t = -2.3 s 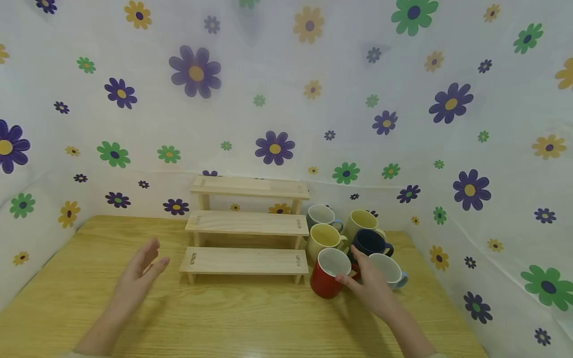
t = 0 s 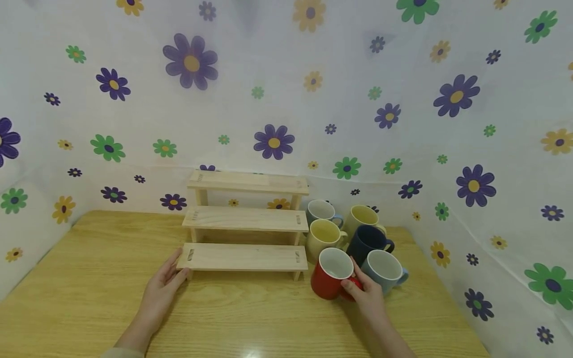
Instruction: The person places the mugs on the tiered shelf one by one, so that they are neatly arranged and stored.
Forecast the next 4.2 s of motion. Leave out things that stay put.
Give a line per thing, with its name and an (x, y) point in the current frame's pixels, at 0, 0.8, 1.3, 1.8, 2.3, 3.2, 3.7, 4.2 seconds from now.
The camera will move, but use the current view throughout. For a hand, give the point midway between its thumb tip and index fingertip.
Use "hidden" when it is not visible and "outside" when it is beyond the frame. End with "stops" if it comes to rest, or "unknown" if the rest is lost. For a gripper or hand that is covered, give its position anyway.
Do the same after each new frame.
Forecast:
red mug: (331, 273) (329, 264) (300, 230) (263, 194) (234, 169) (215, 161) stops
right hand: (345, 265) (347, 255) (321, 219) (283, 181) (252, 155) (231, 146) (237, 150) (250, 161)

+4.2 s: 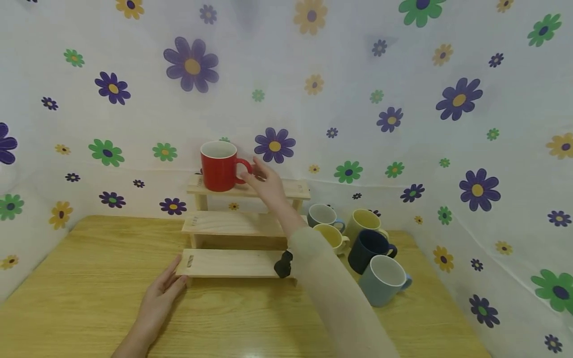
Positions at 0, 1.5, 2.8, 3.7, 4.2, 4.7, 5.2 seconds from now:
light blue mug: (382, 280) (382, 280) (380, 281) (379, 282) (375, 283) (363, 252) (332, 211)
right hand: (250, 165) (348, 241) (388, 272) (394, 271) (393, 269) (384, 240) (354, 198)

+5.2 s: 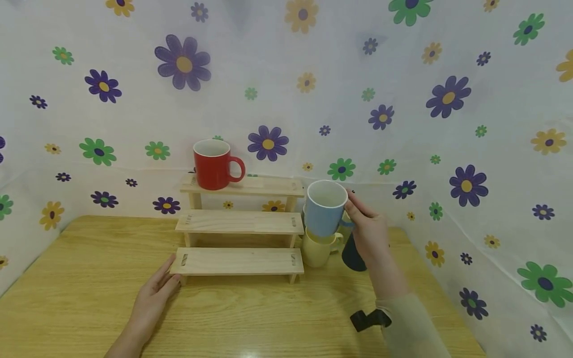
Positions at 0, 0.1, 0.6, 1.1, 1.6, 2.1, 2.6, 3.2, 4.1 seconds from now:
light blue mug: (324, 208) (318, 200) (288, 175) (270, 167) (268, 165) (272, 167) stops
right hand: (347, 195) (339, 187) (308, 160) (286, 150) (283, 148) (290, 152) (296, 157) (314, 192) (325, 234)

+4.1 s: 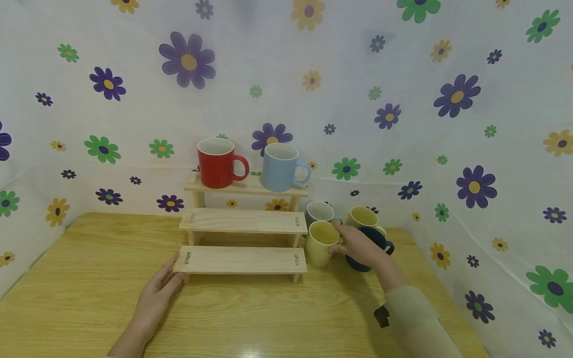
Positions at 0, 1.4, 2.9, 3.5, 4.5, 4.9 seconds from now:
pale yellow mug: (321, 244) (321, 247) (333, 243) (314, 230) (235, 206) (213, 201)
right hand: (328, 234) (332, 237) (351, 232) (335, 221) (256, 193) (235, 187)

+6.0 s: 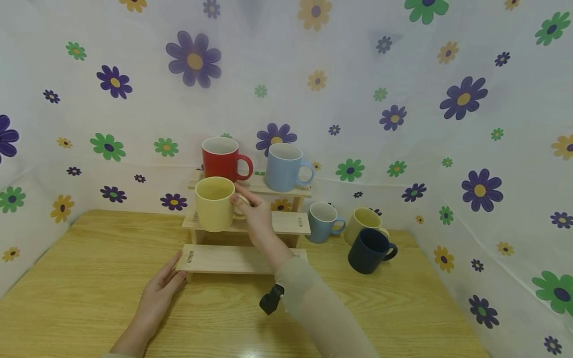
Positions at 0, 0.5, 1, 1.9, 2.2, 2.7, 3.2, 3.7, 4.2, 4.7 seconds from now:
navy blue mug: (369, 251) (369, 251) (369, 251) (369, 251) (369, 251) (370, 251) (365, 250) (364, 252) (364, 253) (355, 248)
right hand: (237, 189) (249, 199) (272, 229) (350, 243) (369, 242) (379, 244) (372, 243) (376, 242) (379, 243) (371, 237)

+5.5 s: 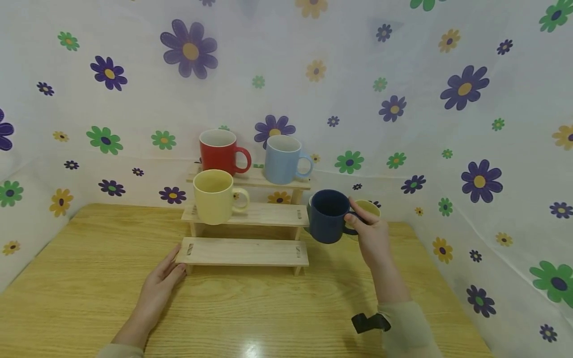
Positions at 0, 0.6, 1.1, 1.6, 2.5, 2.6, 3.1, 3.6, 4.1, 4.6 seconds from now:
navy blue mug: (328, 216) (299, 202) (279, 201) stops
pale yellow mug: (368, 209) (368, 209) (368, 209) (368, 209) (368, 209) (368, 209) (368, 209) (359, 218) (358, 221) (359, 225)
right hand: (348, 205) (319, 192) (300, 189) (300, 188) (359, 202) (365, 204) (377, 213) (372, 214) (373, 217) (377, 219)

